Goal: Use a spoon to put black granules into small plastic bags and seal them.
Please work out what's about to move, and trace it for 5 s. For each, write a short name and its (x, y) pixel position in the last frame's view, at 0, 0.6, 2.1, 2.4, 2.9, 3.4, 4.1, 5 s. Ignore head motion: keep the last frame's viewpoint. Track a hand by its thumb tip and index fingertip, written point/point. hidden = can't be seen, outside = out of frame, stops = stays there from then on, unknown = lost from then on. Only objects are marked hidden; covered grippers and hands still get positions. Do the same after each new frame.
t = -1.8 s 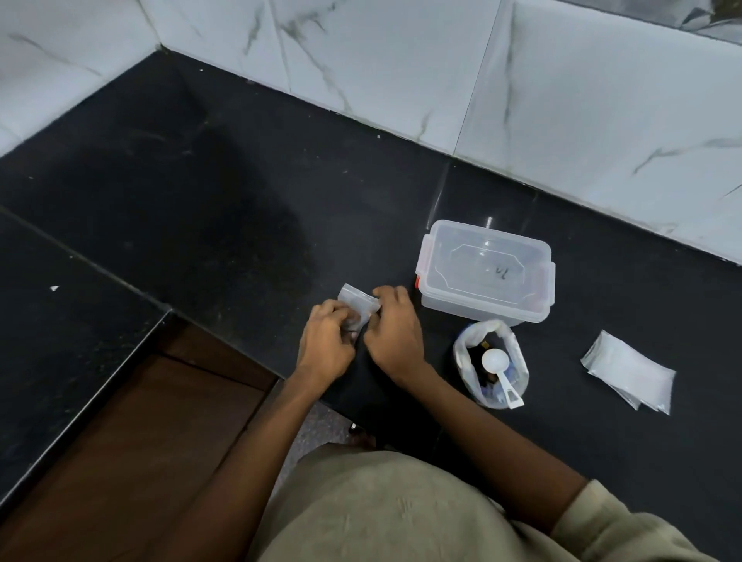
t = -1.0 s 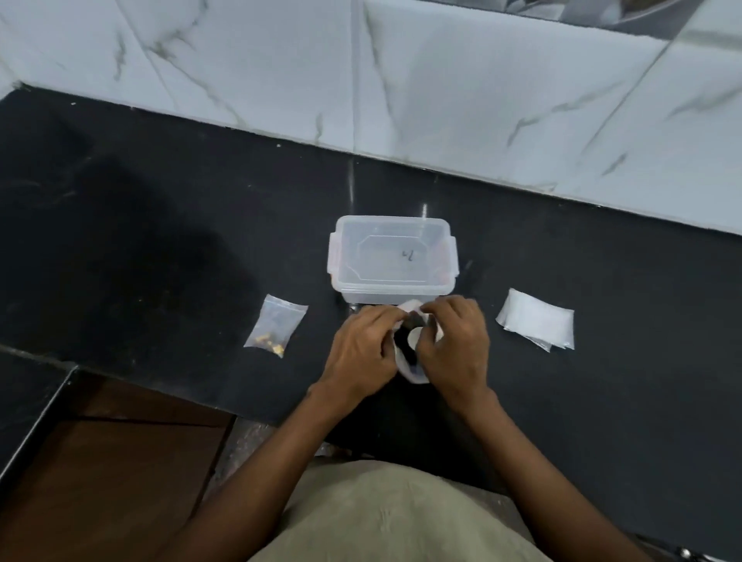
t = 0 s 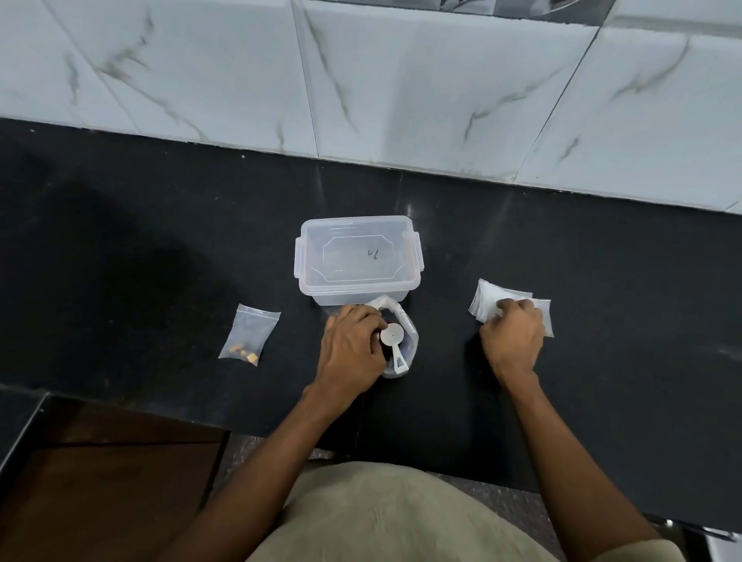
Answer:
small clear zip bag: (512, 308) (398, 306) (337, 335) (349, 341) (356, 346) (349, 343) (348, 337) (349, 334)
white plastic measuring spoon: (394, 343) (394, 343) (393, 342) (393, 348) (392, 338) (389, 336) (394, 345) (372, 314)
open plastic bag of black granules: (391, 336) (385, 343) (385, 343) (385, 343) (379, 350) (373, 348) (376, 350) (362, 346)
left hand: (372, 336)/(382, 330) (414, 341)/(386, 269) (345, 338)/(332, 337) (376, 340)/(337, 335) (367, 359)/(354, 344) (365, 352)/(355, 342) (358, 355)/(358, 332) (362, 338)/(343, 321)
right hand: (503, 325)/(504, 310) (421, 312)/(426, 313) (388, 358)/(401, 355) (399, 367)/(409, 366) (401, 367)/(409, 369) (406, 358)/(408, 368) (411, 358)/(404, 364) (394, 329)/(388, 328)

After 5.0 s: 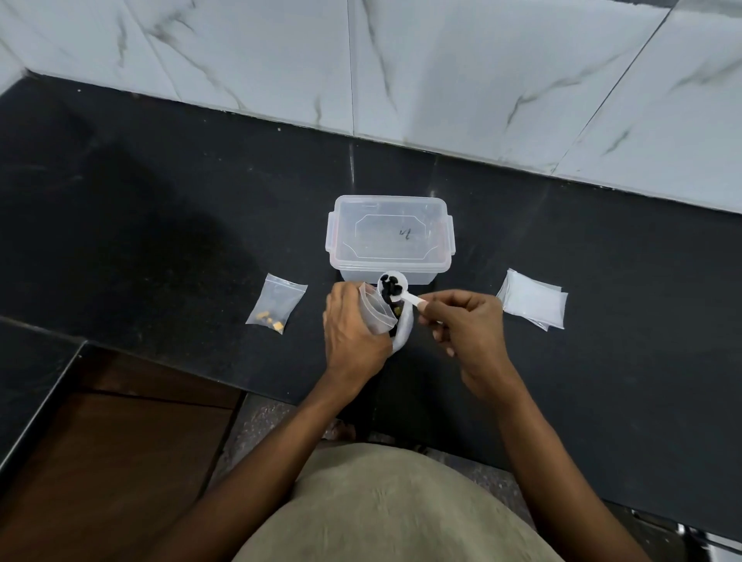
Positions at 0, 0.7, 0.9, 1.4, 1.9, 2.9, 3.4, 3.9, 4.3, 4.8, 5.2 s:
small clear zip bag: (376, 311) (370, 311) (368, 309) (353, 332) (356, 333) (358, 311) (360, 310) (341, 300) (358, 299) (373, 307) (374, 303)
white plastic measuring spoon: (401, 292) (375, 299) (396, 292) (395, 322) (398, 322) (386, 296) (364, 298) (401, 301) (396, 327) stops
left hand: (391, 314)/(372, 296) (403, 306)/(369, 289) (387, 302)/(368, 291) (365, 322)/(336, 322) (373, 331)/(364, 314) (371, 316)/(354, 297) (389, 306)/(358, 288) (357, 298)/(345, 280) (375, 290)/(386, 266) (388, 297)/(373, 285) (369, 291)/(367, 292)
right hand: (425, 307)/(419, 305) (404, 323)/(402, 317) (416, 310)/(413, 301) (412, 335)/(415, 348) (412, 342)/(416, 348) (408, 310)/(405, 309) (390, 318)/(390, 325) (423, 314)/(415, 310) (406, 322)/(410, 318) (396, 288)/(398, 292) (400, 290)/(403, 296)

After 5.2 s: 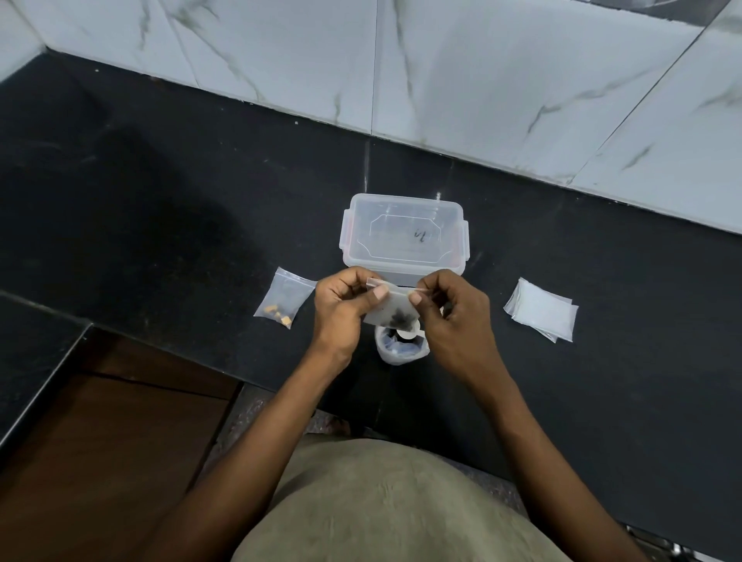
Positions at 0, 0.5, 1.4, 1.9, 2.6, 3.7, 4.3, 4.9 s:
small clear zip bag: (391, 305) (390, 315) (377, 314) (365, 312) (284, 297) stops
small clear zip bag: (544, 309) (544, 309) (544, 309) (544, 309) (544, 309) (544, 309) (542, 307) (517, 287)
left hand: (384, 291)/(382, 293) (389, 296)/(392, 294) (367, 299)/(372, 289) (349, 295)/(354, 284) (272, 271)/(275, 273) (362, 310)/(366, 298) (377, 320)/(385, 311) (384, 315)/(387, 294)
right hand: (415, 293)/(419, 299) (402, 300)/(409, 305) (383, 306)/(390, 309) (386, 313)/(389, 312) (301, 289)/(309, 298) (447, 284)/(443, 272) (521, 323)/(523, 303) (527, 293)/(530, 285)

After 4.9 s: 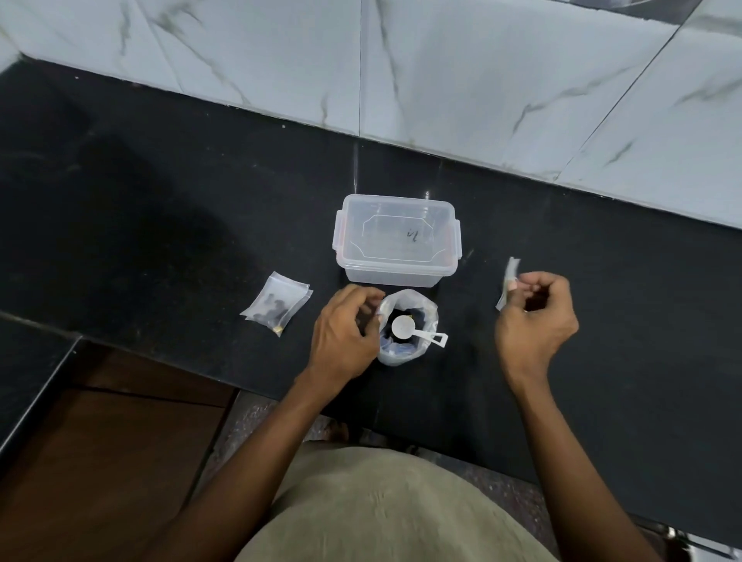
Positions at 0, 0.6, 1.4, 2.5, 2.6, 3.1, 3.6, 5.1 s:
small clear zip bag: (509, 284) (409, 319) (357, 319) (366, 322) (364, 322) (360, 314) stops
left hand: (380, 316)/(382, 295) (414, 336)/(417, 299) (383, 323)/(344, 318) (385, 348)/(367, 323) (378, 346)/(367, 320) (376, 340)/(371, 313) (369, 341)/(361, 318) (376, 335)/(358, 313)
right hand: (519, 289)/(522, 281) (431, 324)/(411, 308) (438, 345)/(435, 346) (424, 345)/(417, 339) (423, 345)/(417, 337) (427, 344)/(419, 338) (438, 347)/(429, 346) (439, 339)/(433, 339)

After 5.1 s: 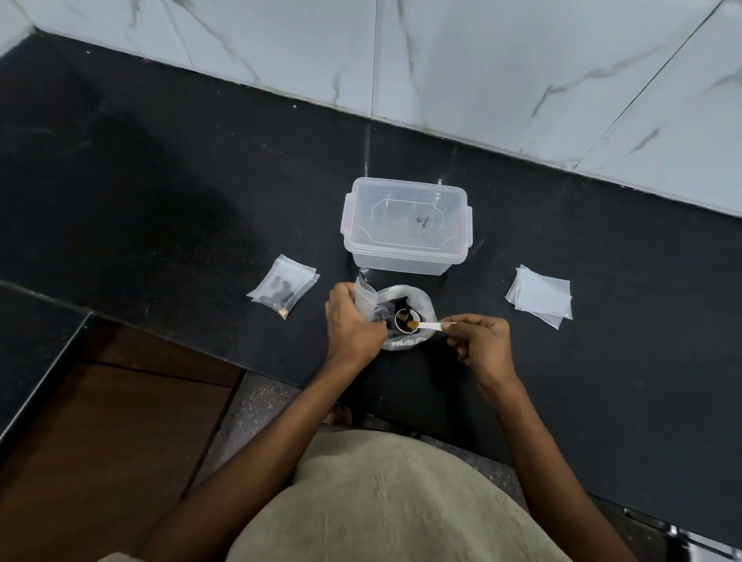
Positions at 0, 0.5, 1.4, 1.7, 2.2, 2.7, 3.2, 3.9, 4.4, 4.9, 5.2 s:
small clear zip bag: (368, 300) (383, 298) (383, 287) (382, 286) (363, 286) (380, 302) (398, 313) (399, 323) (387, 330) (335, 310) (290, 301)
white plastic measuring spoon: (419, 323) (414, 284) (395, 280) (419, 276) (411, 315) (416, 321) stops
left hand: (381, 322)/(364, 299) (397, 306)/(377, 285) (404, 287)/(381, 270) (399, 289)/(385, 274) (379, 283)/(387, 263) (387, 293)/(378, 272) (402, 305)/(393, 295) (396, 315)/(395, 308) (391, 323)/(388, 321) (317, 295)/(315, 292) (273, 281)/(273, 278)
right hand: (445, 328)/(439, 327) (448, 291)/(440, 287) (435, 303)/(427, 292) (444, 294)/(443, 283) (426, 335)/(424, 337) (417, 335)/(428, 328) (426, 300)/(421, 299) (413, 317)/(417, 320) (396, 325)/(402, 328) (413, 320)/(418, 325) (395, 310)/(401, 314)

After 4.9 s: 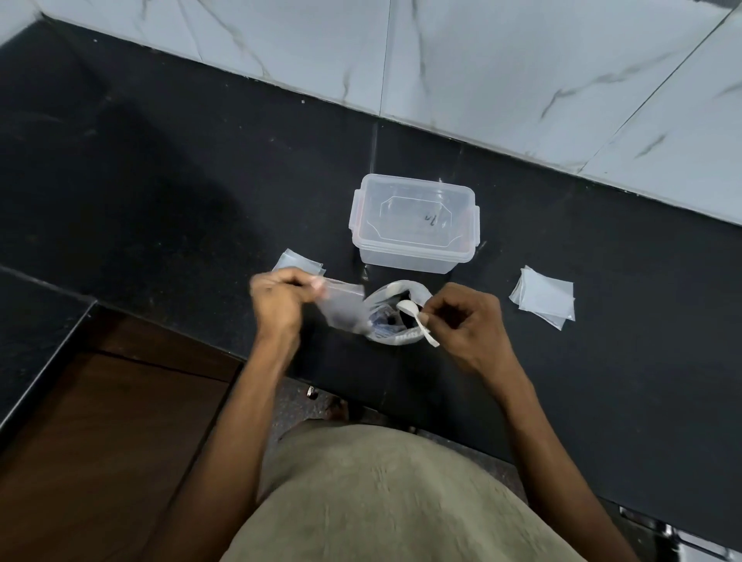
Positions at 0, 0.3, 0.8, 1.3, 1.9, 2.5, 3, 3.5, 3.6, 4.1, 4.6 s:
small clear zip bag: (343, 305) (298, 294) (317, 302) (291, 281) (290, 269) stops
small clear zip bag: (546, 293) (546, 293) (546, 293) (546, 293) (546, 293) (546, 293) (546, 291) (538, 285) (536, 277) (428, 291) (416, 305)
left hand: (326, 290)/(325, 286) (282, 274)/(282, 271) (296, 281)/(303, 283) (269, 285)/(268, 277) (284, 296)/(289, 276) (330, 293)/(344, 266) (417, 318)/(435, 291) (414, 311)/(429, 287) (413, 310)/(429, 285) (444, 309)/(433, 257) (428, 309)/(418, 283)
right hand: (421, 316)/(426, 321) (404, 306)/(409, 310) (331, 302)/(338, 294) (304, 281)/(308, 285) (295, 281)/(307, 258) (370, 280)/(361, 267) (527, 313)/(537, 300) (537, 314)/(536, 308) (540, 305)/(541, 300) (446, 307)/(444, 308) (428, 297)/(435, 291)

